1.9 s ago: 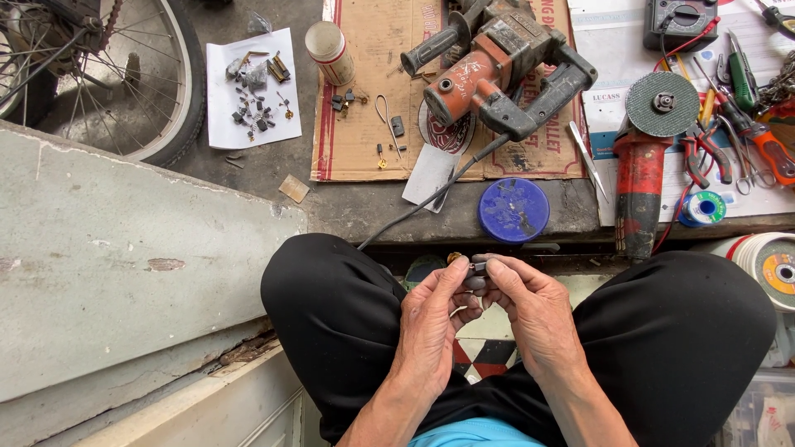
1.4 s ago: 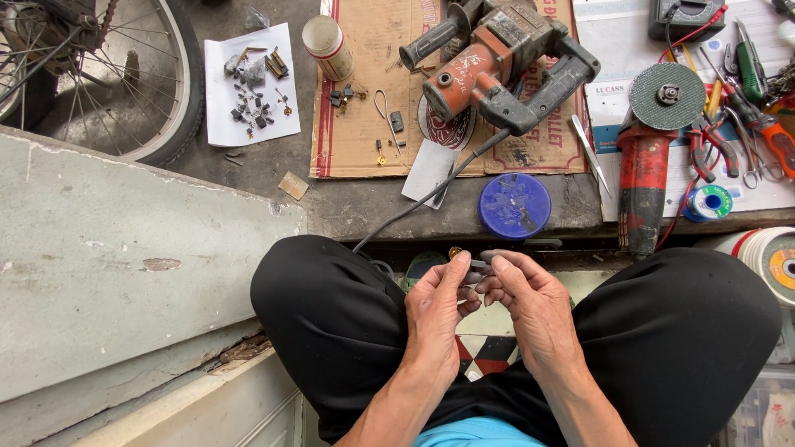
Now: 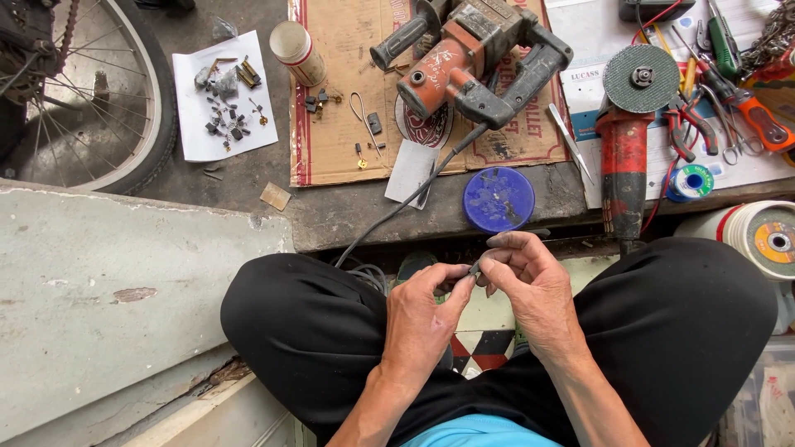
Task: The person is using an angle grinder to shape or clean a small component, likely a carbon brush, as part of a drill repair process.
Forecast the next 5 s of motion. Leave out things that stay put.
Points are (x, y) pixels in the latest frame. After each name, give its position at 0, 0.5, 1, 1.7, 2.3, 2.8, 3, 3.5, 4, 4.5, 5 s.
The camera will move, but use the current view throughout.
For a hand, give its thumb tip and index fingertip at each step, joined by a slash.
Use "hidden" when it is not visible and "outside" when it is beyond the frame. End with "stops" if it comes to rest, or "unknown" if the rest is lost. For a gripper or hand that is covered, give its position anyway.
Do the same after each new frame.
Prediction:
left hand: (470, 285)/(466, 271) (478, 282)/(480, 287) (472, 275)/(472, 285) (470, 279)/(473, 284) (464, 282)/(472, 290) (466, 296)/(468, 282) (460, 293)/(470, 282) (457, 286)/(472, 291) (455, 284)/(471, 290) (466, 289)/(474, 282) (470, 290)/(469, 274)
right hand: (485, 268)/(488, 244) (487, 259)/(484, 237) (484, 264)/(478, 250) (480, 259)/(474, 253) (480, 265)/(467, 263) (482, 266)/(472, 265) (483, 270)/(474, 266) (484, 269)/(476, 275) (486, 268)/(477, 275) (485, 273)/(473, 266) (484, 275)/(472, 260)

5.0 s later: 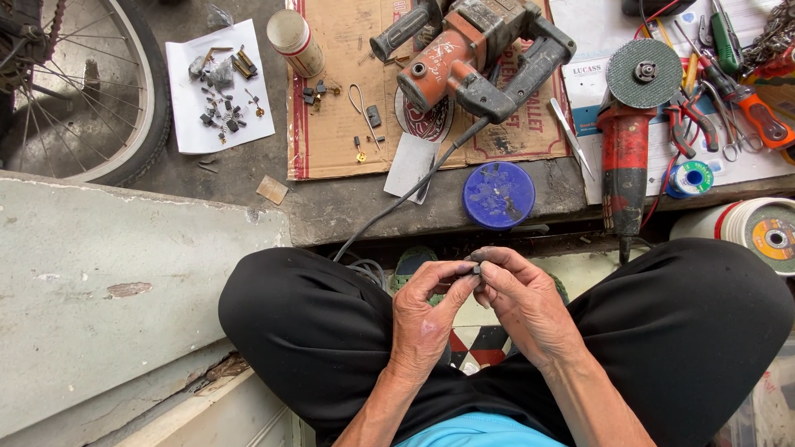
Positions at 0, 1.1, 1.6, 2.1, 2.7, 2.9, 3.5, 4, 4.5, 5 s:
small dark carbon brush: (477, 269) (527, 262) (542, 256) (514, 252) (545, 202) (588, 183) (575, 186) (576, 204) (543, 205) (531, 179)
red and black angle grinder: (626, 142) (626, 142) (626, 142) (629, 138) (675, 135) (772, 128) outside (779, 113) (726, 185) (600, 275)
metal tweezers: (571, 140) (571, 140) (571, 140) (571, 140) (531, 152) (524, 134) stops
left hand: (476, 285)/(475, 269) (515, 269)/(530, 269) (532, 267)/(543, 258) (508, 249)/(515, 247) (546, 206)/(551, 204) (594, 192)/(592, 185) (573, 196)/(578, 187) (576, 211)/(581, 204) (540, 210)/(545, 203) (527, 184)/(528, 179)
right hand: (490, 270)/(477, 255) (533, 278)/(532, 259) (544, 283)/(543, 260) (608, 156)/(625, 161) (647, 136)/(646, 143) (733, 114)/(756, 104) outside outside/(779, 62) (733, 142)/(728, 130) (575, 248)/(580, 240)

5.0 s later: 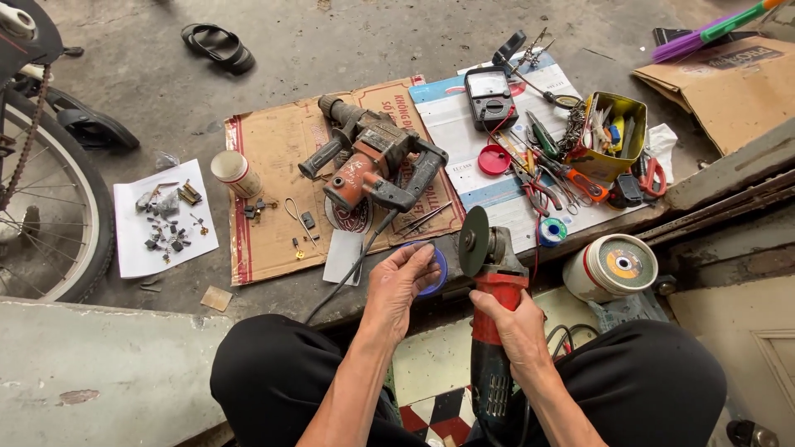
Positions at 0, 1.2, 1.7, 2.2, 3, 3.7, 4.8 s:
small dark carbon brush: (431, 247) (451, 234) (463, 231) (469, 232) stops
red and black angle grinder: (496, 313) (499, 311) (508, 313) stops
left hand: (428, 251)/(430, 248) (448, 240)/(448, 239) (461, 236)/(458, 236) (468, 236)/(464, 234) stops
right hand: (478, 298)/(483, 292) (463, 304)/(476, 299) (469, 303)/(480, 299) stops

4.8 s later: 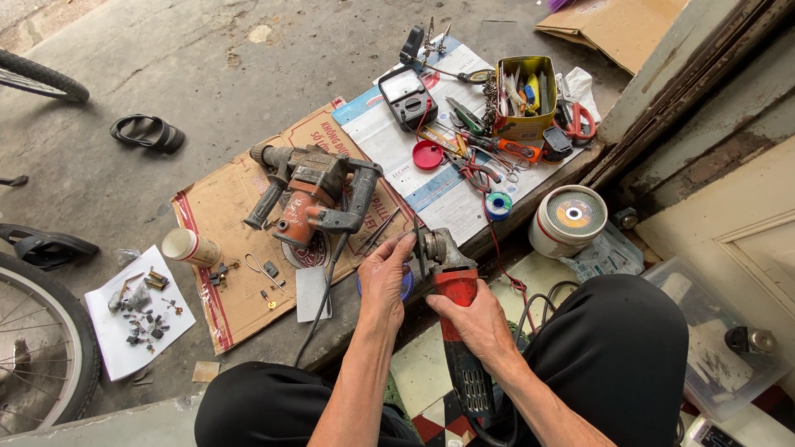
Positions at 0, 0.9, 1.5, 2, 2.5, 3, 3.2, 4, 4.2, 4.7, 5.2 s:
small dark carbon brush: (414, 233) (410, 240) (383, 274) (392, 258) (415, 243) (413, 240) (413, 239) (395, 254) (390, 259) stops
left hand: (412, 239)/(413, 240) (404, 248)/(406, 247) (372, 280)/(382, 287) (387, 261)/(392, 261) (415, 245)/(417, 248) (411, 245)/(412, 243) (411, 245)/(412, 244) (386, 261)/(390, 268) (380, 264)/(389, 269) (382, 271)/(391, 270) (384, 272)/(396, 271)

